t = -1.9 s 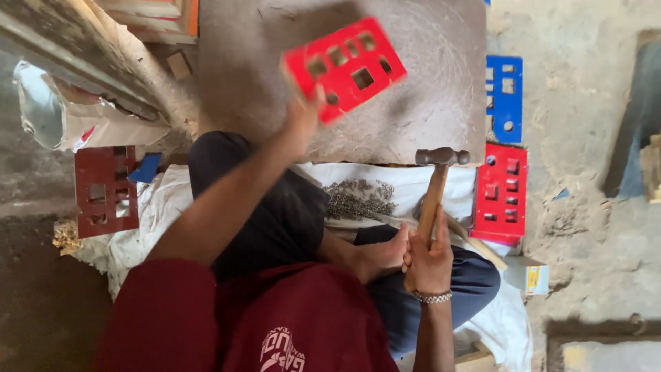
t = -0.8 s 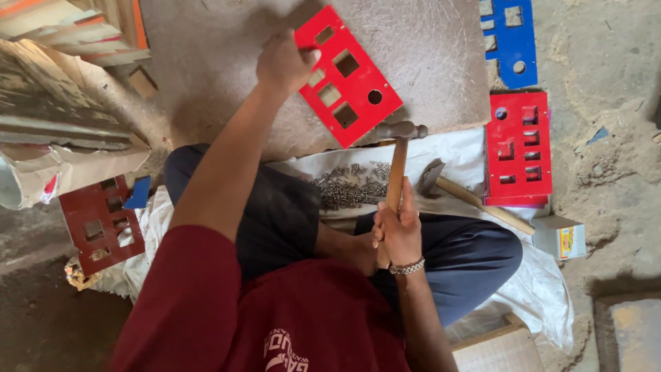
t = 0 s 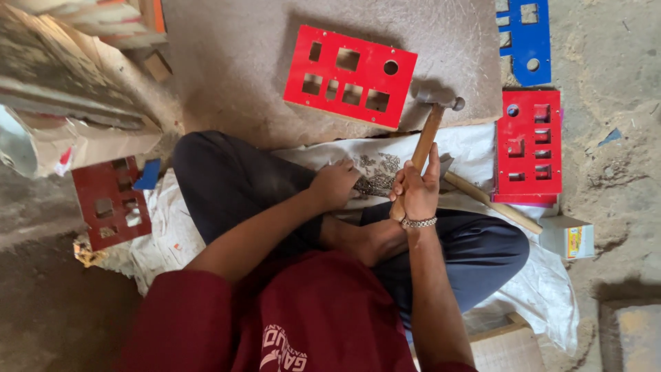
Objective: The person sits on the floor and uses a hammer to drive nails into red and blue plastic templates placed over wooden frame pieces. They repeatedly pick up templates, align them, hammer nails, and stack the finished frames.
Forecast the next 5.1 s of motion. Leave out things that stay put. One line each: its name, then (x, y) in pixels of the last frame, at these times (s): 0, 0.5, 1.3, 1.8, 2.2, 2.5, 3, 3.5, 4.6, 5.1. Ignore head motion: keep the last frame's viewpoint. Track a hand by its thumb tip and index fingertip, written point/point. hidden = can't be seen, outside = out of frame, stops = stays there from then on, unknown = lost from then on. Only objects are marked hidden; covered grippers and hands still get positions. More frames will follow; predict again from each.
ball-peen hammer with wooden handle: (424, 145) (424, 142) (423, 133) (431, 133) (431, 132) (431, 130) (434, 138) (431, 93) (426, 59) (445, 55)
left hand: (357, 192)/(358, 178) (352, 192)/(354, 182) (368, 162)/(364, 165) (387, 103)/(389, 93) (385, 47)/(387, 41) (390, 38)/(396, 30) (390, 55)/(396, 49) (385, 43)/(389, 8) (382, 44)/outside (376, 43)/outside
right hand: (409, 165)/(433, 144) (409, 165)/(434, 142) (412, 156)/(436, 132) (415, 158)/(441, 133) (415, 157)/(440, 133) (414, 155)/(440, 133) (408, 167)/(441, 143) (413, 140)/(436, 111) (412, 116)/(429, 81) (430, 115)/(449, 84)

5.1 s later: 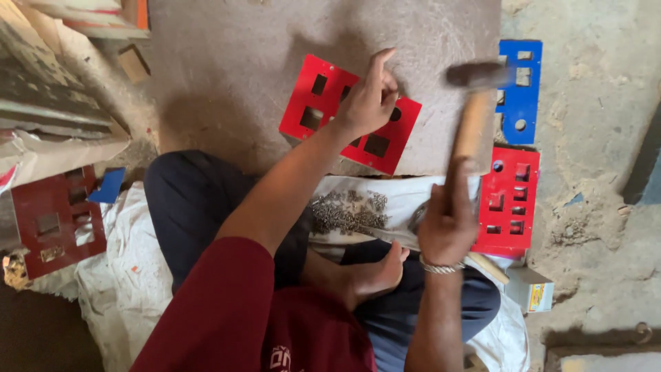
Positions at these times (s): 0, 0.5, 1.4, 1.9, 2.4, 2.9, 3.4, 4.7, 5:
ball-peen hammer with wooden handle: (469, 134) (443, 129) (446, 212) (448, 215) (446, 200) (427, 164) (370, 104) (378, 95) (365, 99)
left hand: (391, 90)/(389, 45) (386, 87)/(388, 55) (359, 242)/(367, 224) (354, 230)/(356, 227) (337, 71)/(340, 62) (340, 72)/(346, 68) (338, 68)/(327, 37) (337, 66)/(318, 30) (338, 67)/(318, 38)
right hand: (442, 187)/(469, 165) (417, 174)/(440, 149) (431, 233)/(455, 209) (432, 235)/(456, 212) (437, 219)/(450, 196) (398, 209)/(432, 179) (364, 156)/(379, 120) (370, 152)/(384, 116) (360, 151)/(371, 114)

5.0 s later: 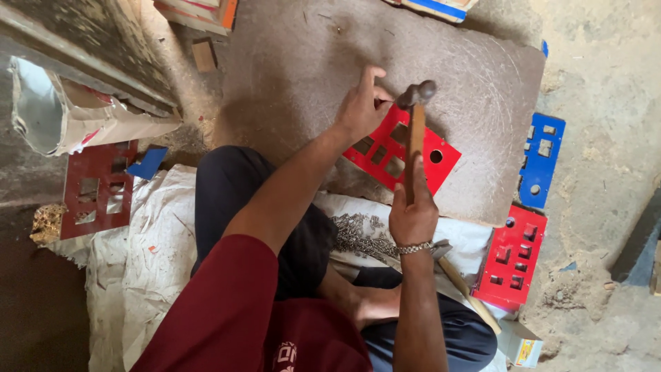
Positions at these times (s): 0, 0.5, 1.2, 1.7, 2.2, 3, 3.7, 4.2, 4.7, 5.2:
ball-peen hammer with wooden handle: (416, 139) (426, 141) (435, 137) (463, 236) (429, 245) (524, 261) (452, 244) (452, 243) (449, 237) (450, 217)
wooden box with red cut-out top: (399, 150) (399, 150) (399, 150) (398, 160) (442, 157) (440, 145) (346, 101) (369, 154) (364, 141) outside
left hand: (390, 103)/(381, 73) (386, 101)/(380, 71) (376, 96)/(372, 84) (382, 95)/(369, 73) (447, 143)/(471, 92) (440, 151)/(471, 106) (317, 96)/(314, 82) (335, 213)/(360, 194) (351, 206)/(379, 194) outside
right hand: (398, 185)/(419, 154) (406, 186)/(432, 158) (403, 183)/(427, 162) (425, 260)/(466, 247) (401, 269)/(432, 250) (479, 294)/(544, 282) (437, 263)/(457, 242) (437, 259)/(457, 241) (435, 251)/(457, 232) (430, 235)/(452, 221)

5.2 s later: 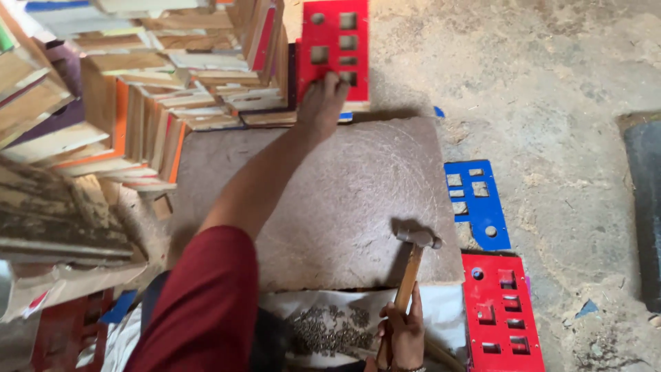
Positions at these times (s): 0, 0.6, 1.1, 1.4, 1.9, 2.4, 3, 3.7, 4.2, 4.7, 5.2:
ball-peen hammer with wooden handle: (407, 281) (408, 266) (406, 265) (405, 277) (424, 269) (430, 269) (414, 293) (420, 296) (426, 233) (403, 321) (326, 229)
wooden box with red cut-out top: (334, 52) (324, 77) stops
open wooden box frame: hidden hidden hidden hidden (531, 140) (540, 141) (327, 216) (297, 218) (293, 226) (295, 223) (331, 205)
left hand: (334, 102)/(341, 89) (405, 49)/(407, 46) (477, 229)/(456, 226) (485, 250)/(464, 241) (485, 171)/(507, 147) (515, 141)/(528, 132) (320, 250)/(323, 234) (282, 218)/(286, 199) (283, 226)/(288, 206) (271, 242)/(239, 199) (294, 220)/(282, 204)
right hand: (392, 307)/(416, 285) (393, 303)/(420, 276) (389, 301)/(420, 280) (393, 305)/(425, 282) (420, 303)/(444, 283) (431, 303)/(450, 286) (407, 314)/(407, 315) (398, 315)/(407, 296) (369, 284)/(389, 272) (362, 360)/(397, 320) (270, 308)/(269, 285)

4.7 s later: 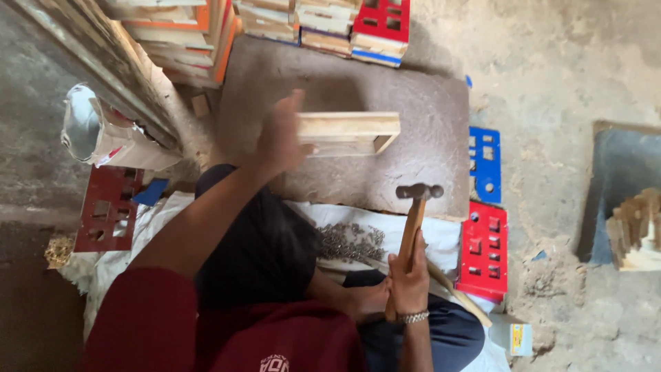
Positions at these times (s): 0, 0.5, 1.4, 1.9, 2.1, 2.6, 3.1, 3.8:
ball-peen hammer with wooden handle: (410, 236) (388, 134) (413, 230) (410, 214) (413, 207) (396, 263) (410, 197) (410, 197)
open wooden box frame: (343, 134) (361, 130) (332, 167) (332, 167) (332, 167) (332, 167) (332, 167) hidden
red plastic cut-out template: (483, 249) (483, 249) (483, 249) (480, 254) (485, 256) (451, 198) (321, 161) (324, 159)
left hand: (313, 147)/(298, 96) (323, 136)/(317, 118) (330, 143)/(317, 122) (471, 258)/(470, 257) (479, 264)/(475, 263) (440, 235)/(447, 223) (322, 184)/(319, 170) (277, 132)/(278, 128)
right hand: (389, 254)/(422, 228) (360, 188)/(390, 160) (400, 244)/(420, 225) (396, 227)/(421, 209) (395, 227)/(418, 210) (398, 228)/(415, 215) (360, 212)/(378, 184) (354, 195)/(354, 178)

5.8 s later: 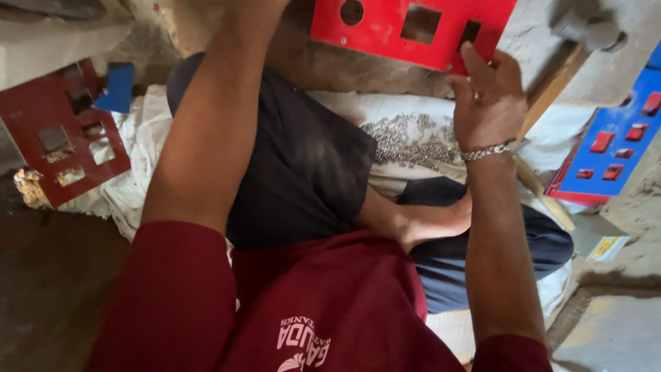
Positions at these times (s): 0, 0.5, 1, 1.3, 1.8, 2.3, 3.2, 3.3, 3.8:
ball-peen hammer with wooden handle: (553, 83) (553, 83) (534, 91) (498, 100) (524, 107) (522, 111) (544, 97) (544, 97) (543, 46)
red plastic cut-out template: (411, 23) (410, 24) outside stops
right hand: (452, 83)/(468, 50) (454, 80)/(466, 53) (471, 132)/(526, 101) (453, 156)/(493, 143) (478, 156)/(512, 142) (478, 156)/(510, 138) (521, 133)/(526, 110) (529, 127)/(529, 108) (497, 117)/(564, 78)

